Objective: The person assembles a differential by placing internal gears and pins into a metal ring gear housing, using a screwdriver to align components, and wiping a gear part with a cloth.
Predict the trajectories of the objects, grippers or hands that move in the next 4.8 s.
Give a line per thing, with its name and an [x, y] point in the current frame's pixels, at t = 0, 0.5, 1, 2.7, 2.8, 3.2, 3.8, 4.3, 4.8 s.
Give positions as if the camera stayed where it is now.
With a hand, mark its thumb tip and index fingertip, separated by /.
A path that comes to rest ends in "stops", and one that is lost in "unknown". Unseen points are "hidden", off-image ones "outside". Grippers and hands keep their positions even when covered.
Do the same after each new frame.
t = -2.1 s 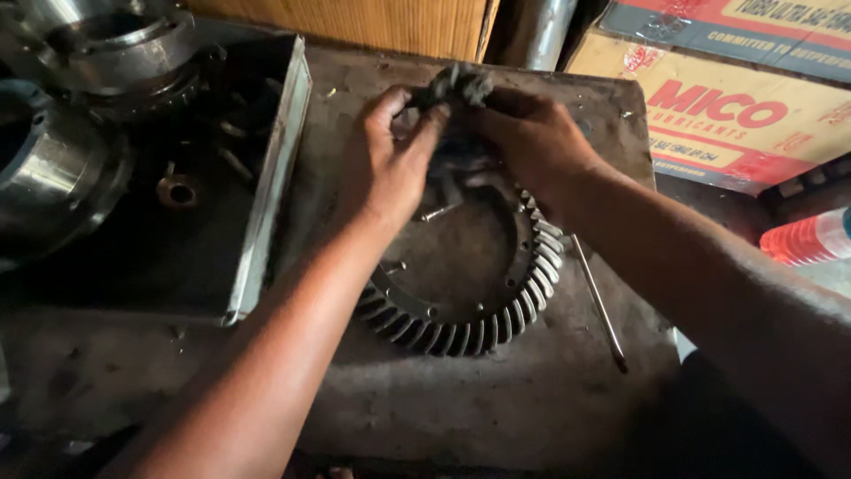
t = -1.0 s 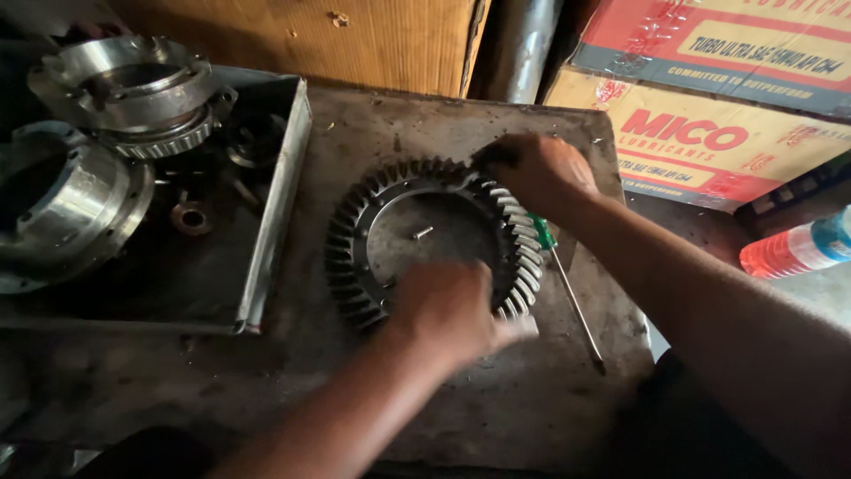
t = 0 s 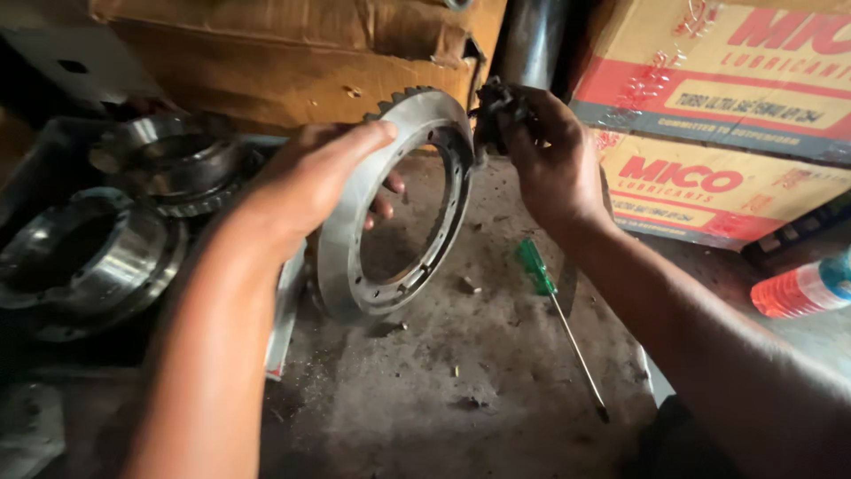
large steel ring gear: [396, 206] [413, 201] [392, 206] [421, 210] [428, 200] [403, 197] [380, 209] [386, 213] [427, 215]
dark greasy rag: [499, 117] [444, 113] [418, 109] [442, 167] [472, 151] [461, 124] [383, 110] [376, 115] [441, 122]
left hand: [389, 129]/[405, 158] [434, 84]/[392, 92] [382, 124]/[381, 116] unknown
right hand: [507, 126]/[503, 99] [455, 137]/[453, 88] [420, 151]/[425, 87] [463, 128]/[470, 115] [485, 109]/[491, 98] [471, 108]/[474, 84] [424, 171]/[419, 113] [411, 171]/[423, 114] [463, 131]/[459, 94]

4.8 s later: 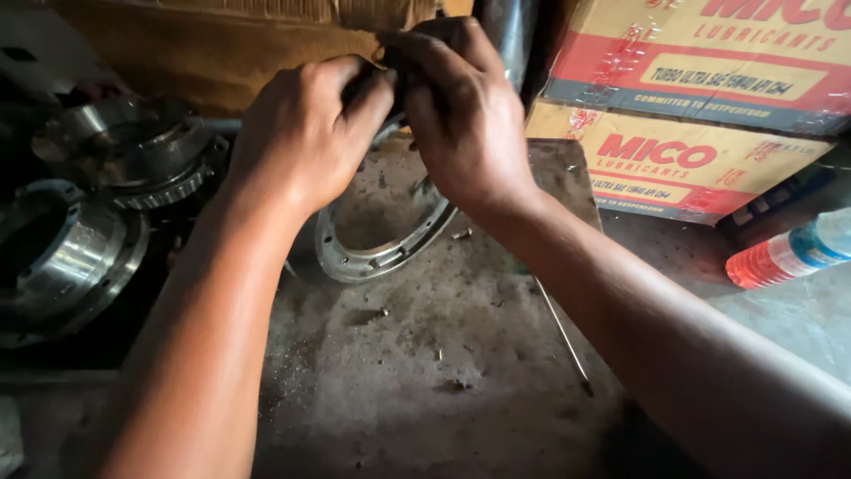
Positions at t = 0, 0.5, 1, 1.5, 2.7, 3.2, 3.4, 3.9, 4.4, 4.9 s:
large steel ring gear: [386, 176] [402, 148] [407, 137] [423, 146] [398, 153] [401, 163] [395, 162] [382, 163] [383, 155] [382, 144]
dark greasy rag: [395, 69] [441, 49] [455, 47] [467, 72] [453, 99] [454, 108] [440, 88] [400, 28] [419, 25] [417, 46]
left hand: [389, 74]/[368, 58] [448, 35]/[414, 45] unknown
right hand: [420, 79]/[413, 35] [459, 52]/[453, 24] [471, 33]/[469, 4] [488, 54]/outside [475, 41]/[476, 38] [461, 60]/[459, 52] [428, 65]/[431, 71] [411, 101]/[406, 28] [413, 100]/[423, 1] [450, 84]/outside

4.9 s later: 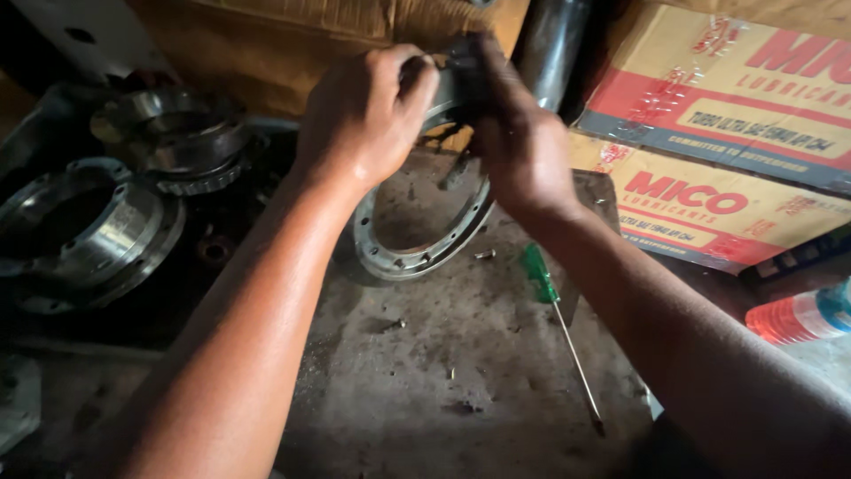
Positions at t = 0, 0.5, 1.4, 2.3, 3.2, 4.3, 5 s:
dark greasy rag: [465, 87] [442, 109] [496, 116] [514, 91] [448, 110] [442, 123] [501, 131]
left hand: [433, 65]/[422, 69] [416, 47]/[390, 81] [445, 89]/[428, 85] [437, 83]/[397, 82] [457, 93]/[411, 102] [464, 76]/[416, 118] [453, 80]/[404, 137]
right hand: [491, 123]/[487, 44] [473, 138]/[465, 88] [469, 155]/[515, 93] [536, 87]/[538, 69] [452, 120]/[459, 101] [455, 110]/[456, 92] [507, 106]/[510, 102]

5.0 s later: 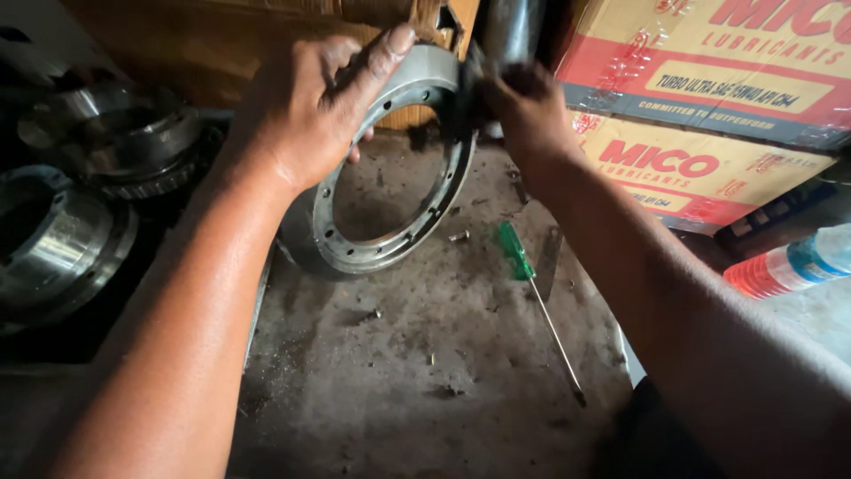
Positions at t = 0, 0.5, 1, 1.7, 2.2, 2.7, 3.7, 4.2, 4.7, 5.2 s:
dark greasy rag: [468, 100] [460, 86] [466, 105] [466, 112] [451, 107] [420, 99] [448, 76] [469, 80] [485, 51] [464, 73]
left hand: [404, 40]/[361, 110] [406, 54]/[369, 96] [404, 71]/[378, 83] [412, 62]/[367, 103] [411, 56]/[368, 70] unknown
right hand: [473, 72]/[476, 67] [456, 63]/[459, 46] [478, 81]/[484, 78] [469, 77]/[475, 69] [475, 77]/[477, 70] [425, 68]/[428, 51] [455, 61]/[465, 55] [463, 64]/[459, 25] [496, 59]/[497, 0] [464, 85]/[476, 66]

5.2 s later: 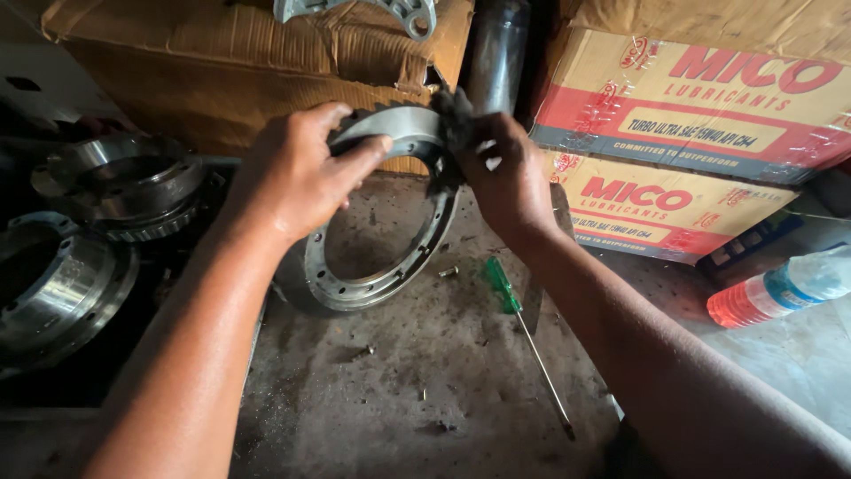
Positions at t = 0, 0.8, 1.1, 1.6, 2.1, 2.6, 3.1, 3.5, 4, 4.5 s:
dark greasy rag: [452, 133] [400, 139] [451, 158] [435, 176] [431, 230] [442, 164] [444, 219] [426, 104] [452, 119] [450, 166]
left hand: [391, 144]/[368, 146] [385, 153]/[369, 139] [384, 156]/[367, 145] [384, 155]/[366, 145] [386, 148]/[365, 147] [385, 151]/[368, 140] [384, 143]/[359, 146] [395, 132]/[371, 139] [408, 135]/[379, 128] [400, 135]/[370, 131]
right hand: [453, 144]/[463, 127] [413, 161]/[422, 137] [443, 164]/[459, 142] [439, 162]/[451, 149] [444, 218]/[454, 231] [442, 161]/[458, 149] [465, 195]/[466, 199] [432, 135]/[431, 108] [461, 128]/[461, 106] [442, 169]/[457, 153]

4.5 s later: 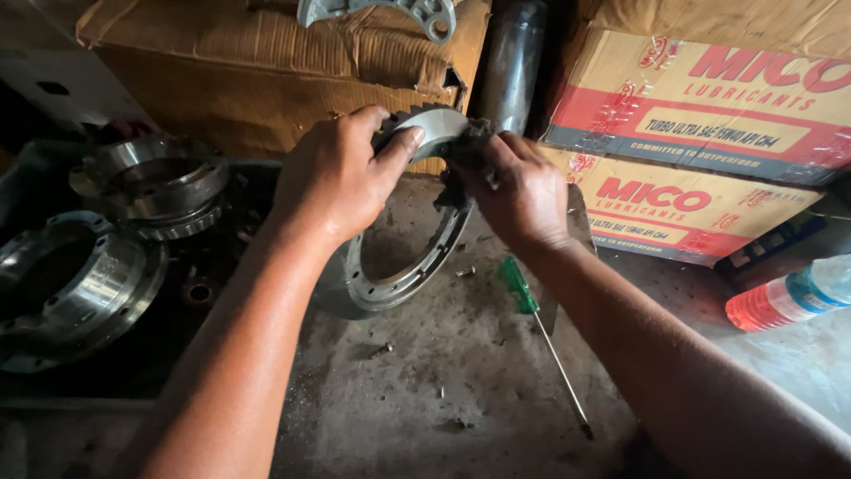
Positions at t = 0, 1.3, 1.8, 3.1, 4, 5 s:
dark greasy rag: [465, 162] [408, 252] [418, 254] [383, 277] [380, 272] [417, 189]
left hand: [417, 132]/[387, 129] [418, 130]/[385, 137] [421, 138]/[388, 144] [425, 137]/[394, 133] [419, 138]/[390, 130] [390, 127]/[380, 120]
right hand: [457, 166]/[473, 149] [421, 264]/[408, 249] [428, 256]/[419, 242] [382, 272]/[372, 254] [387, 268]/[375, 250] [421, 166]/[416, 158]

